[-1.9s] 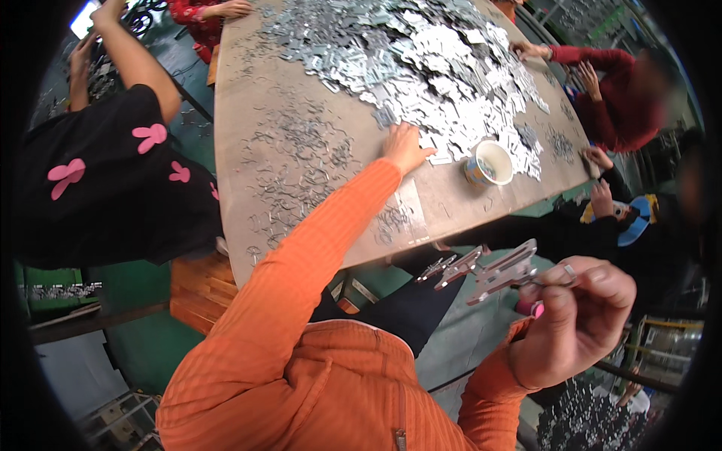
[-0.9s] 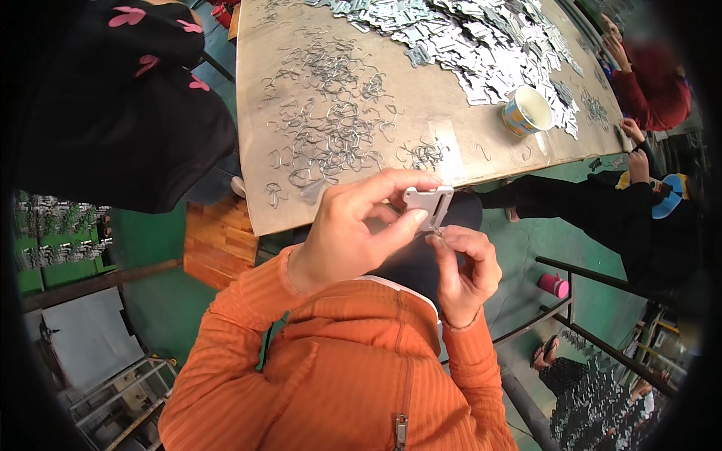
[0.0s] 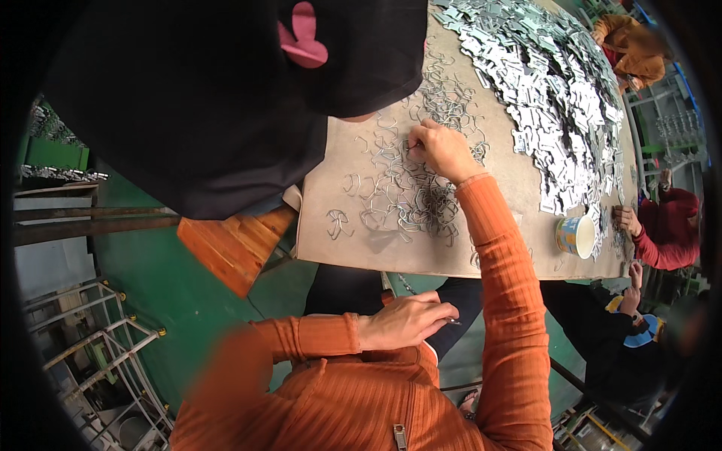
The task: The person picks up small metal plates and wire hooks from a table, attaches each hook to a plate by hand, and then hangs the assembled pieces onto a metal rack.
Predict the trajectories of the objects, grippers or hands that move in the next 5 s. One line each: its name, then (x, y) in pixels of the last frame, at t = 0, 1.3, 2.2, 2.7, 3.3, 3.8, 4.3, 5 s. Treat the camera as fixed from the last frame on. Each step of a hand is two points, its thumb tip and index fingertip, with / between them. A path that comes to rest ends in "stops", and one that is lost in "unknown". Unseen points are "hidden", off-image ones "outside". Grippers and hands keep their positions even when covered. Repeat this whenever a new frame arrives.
chain of metal plates and hooks: (406, 286) hidden (482, 317) (464, 306) (437, 314) (447, 309) hidden hidden
slotted metal plate: (449, 320) (475, 325) (485, 325) hidden hidden hidden hidden hidden
slotted metal plate: hidden (550, 179) (538, 147) (492, 192) (450, 266) (474, 323) (469, 323) (463, 316)
wire hook: (411, 148) (492, 322) (478, 330) (463, 317) (443, 315) (447, 311) hidden hidden
left hand: (445, 324)/(455, 315) (466, 323)/(477, 319) (536, 177)/(545, 167) (477, 174)/(480, 169) (425, 253)/(426, 236) (442, 303)/(440, 282) (433, 307)/(445, 300) unknown
right hand: (417, 150)/(416, 142) (489, 330)/(498, 335) (476, 335)/(482, 344) (463, 321)/(470, 330) (443, 318)/(452, 328) (444, 317)/(453, 325) (482, 238)/(485, 237) (445, 167)/(443, 159)

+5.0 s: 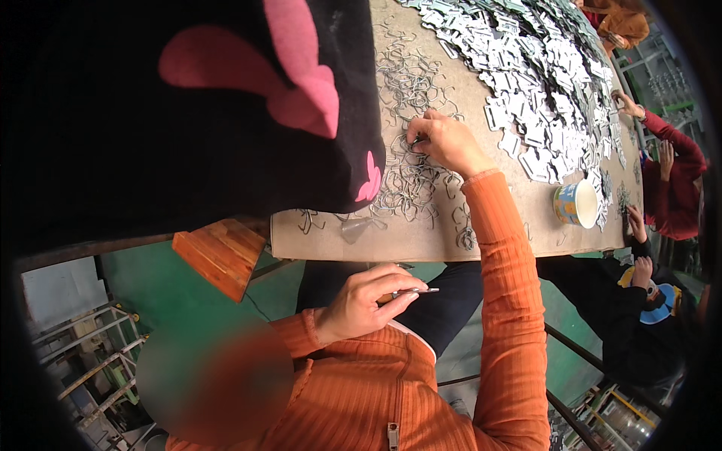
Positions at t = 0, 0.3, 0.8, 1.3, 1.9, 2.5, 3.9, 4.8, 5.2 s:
chain of metal plates and hooks: hidden hidden hidden hidden (454, 299) (462, 290) (392, 272) (379, 275) (377, 274)
slotted metal plate: (424, 305) (421, 301) (438, 312) (458, 320) (500, 324) hidden hidden hidden hidden
slotted metal plate: (510, 143) (510, 143) (510, 143) (510, 143) (510, 145) (485, 213) (435, 309) stops
wire hook: (413, 139) (434, 139) (472, 199) (462, 292) (458, 318) (460, 306) hidden hidden hidden
wire hook: hidden hidden hidden hidden hidden hidden hidden (346, 114) (400, 140)
right hand: (420, 146)/(415, 138) (436, 139)/(438, 136) (477, 197)/(481, 192) (463, 302)/(474, 300) (457, 325)/(465, 332) (460, 311)/(467, 319) (367, 117)/(368, 112) (356, 112)/(353, 108) (399, 143)/(405, 141)

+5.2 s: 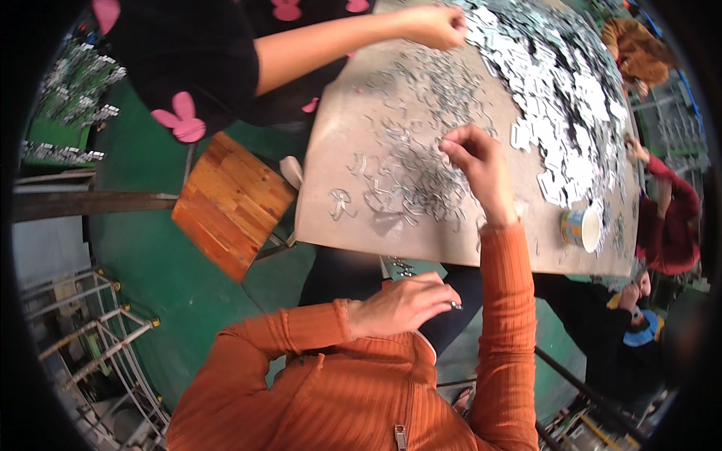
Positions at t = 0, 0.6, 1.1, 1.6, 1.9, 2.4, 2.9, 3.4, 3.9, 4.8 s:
chain of metal plates and hooks: (403, 268) (443, 281) (479, 292) (486, 292) (485, 293) (476, 299) (452, 298) (446, 267) (433, 266) (458, 293)
slotted metal plate: (452, 304) (488, 311) (524, 311) hidden hidden hidden hidden hidden hidden hidden
slotted metal plate: (520, 135) (520, 135) (520, 135) (501, 136) (497, 205) (492, 284) (479, 302) (471, 301) (468, 300) (474, 296)
wire hook: (441, 142) (482, 295) (492, 311) (485, 308) (488, 303) (476, 298) hidden hidden hidden hidden
wire hook: hidden hidden hidden hidden hidden hidden hidden (483, 155) (472, 154) (516, 261)
left hand: (446, 309)/(453, 301) (455, 300)/(462, 290) (488, 218)/(491, 208) (504, 135)/(507, 112) (493, 212)/(495, 191) (482, 289)/(481, 285) (463, 301)/(467, 296) (456, 305)/(461, 299) (458, 305)/(459, 298) (461, 297)/(461, 292)
right hand: (441, 145)/(445, 143) (484, 304)/(501, 292) (486, 316)/(503, 324) (479, 314)/(496, 324) (483, 307)/(499, 317) (470, 307)/(487, 316) (507, 259)/(512, 256) (487, 159)/(492, 157) (473, 158)/(478, 152) (522, 262)/(513, 255)

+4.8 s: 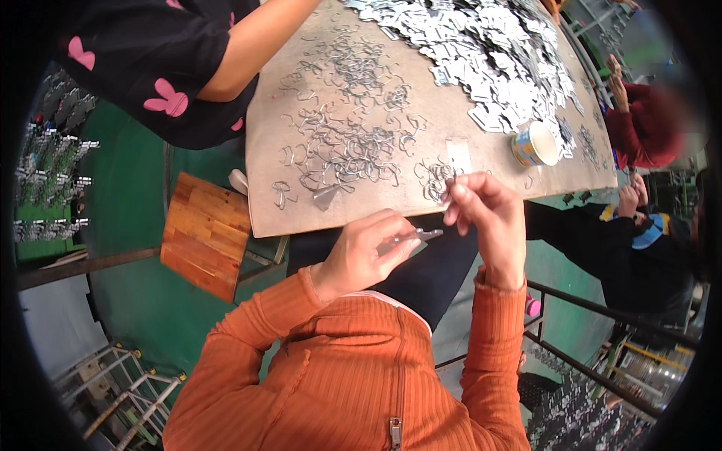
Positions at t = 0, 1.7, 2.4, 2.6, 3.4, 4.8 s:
chain of metal plates and hooks: (406, 239) outside outside outside outside outside
left hand: (411, 242)/(409, 237) (442, 194)/(460, 198) (436, 184)/(445, 190) (436, 183)/(443, 188) (435, 178)/(439, 184) (436, 173)/(441, 181)

